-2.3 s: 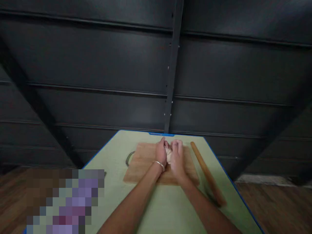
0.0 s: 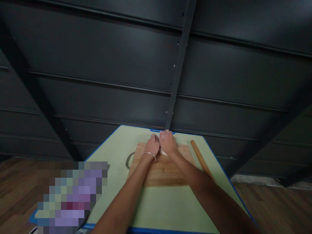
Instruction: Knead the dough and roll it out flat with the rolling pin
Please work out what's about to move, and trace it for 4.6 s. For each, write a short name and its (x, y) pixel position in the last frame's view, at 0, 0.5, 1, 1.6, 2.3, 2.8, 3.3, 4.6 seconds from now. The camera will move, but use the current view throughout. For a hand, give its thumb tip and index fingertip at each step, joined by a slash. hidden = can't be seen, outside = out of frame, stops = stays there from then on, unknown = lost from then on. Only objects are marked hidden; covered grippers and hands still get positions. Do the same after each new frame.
lump of white dough: (164, 151) (162, 152) (170, 158) (169, 154) (167, 150) (166, 150) (164, 150) (175, 158)
right hand: (161, 132)/(161, 135) (158, 151)/(159, 147) (174, 154)/(167, 155) unknown

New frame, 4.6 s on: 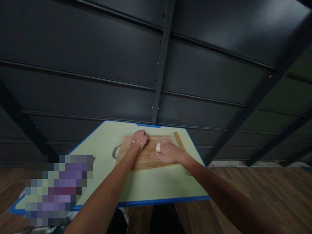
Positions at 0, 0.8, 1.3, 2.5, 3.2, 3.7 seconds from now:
lump of white dough: (159, 148) (155, 145) (152, 144) (155, 152) (154, 154) (150, 145)
right hand: (152, 154)/(156, 143) (143, 141)/(148, 143) (147, 132)/(149, 139) (155, 139)/(152, 143) (154, 143)/(150, 143) (148, 143)/(150, 145)

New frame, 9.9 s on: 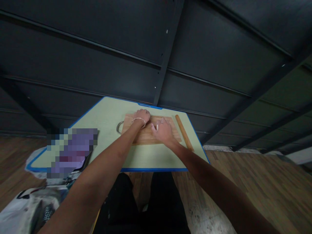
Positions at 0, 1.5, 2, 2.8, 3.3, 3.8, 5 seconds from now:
lump of white dough: (157, 127) (154, 124) (151, 124) (159, 128) (159, 127) (158, 127) (155, 124)
right hand: (152, 125)/(156, 125) (154, 118)/(151, 120) (143, 126)/(146, 121) (152, 116)/(157, 124) (153, 123)/(153, 124) (156, 122)/(156, 124) (149, 124)/(154, 120)

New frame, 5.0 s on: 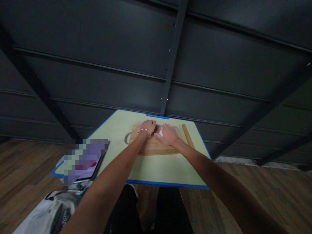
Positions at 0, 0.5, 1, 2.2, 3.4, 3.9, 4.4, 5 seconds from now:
lump of white dough: (161, 133) (163, 130) (167, 137) (161, 138) (163, 132) (162, 136) (167, 135) (166, 140)
right hand: (155, 134)/(161, 130) (159, 120)/(159, 127) (168, 129)/(164, 131) (156, 129)/(157, 132) (160, 131)/(161, 131) (158, 129)/(159, 135) (164, 133)/(165, 132) (161, 137)/(160, 138)

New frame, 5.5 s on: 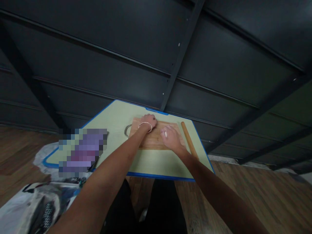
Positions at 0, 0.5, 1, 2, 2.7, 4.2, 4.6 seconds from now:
right hand: (162, 131)/(160, 134) (158, 126)/(158, 128) (154, 123)/(154, 124) (160, 139)/(161, 129) (163, 128)/(166, 124) (160, 129)/(164, 131) (163, 125)/(159, 119)

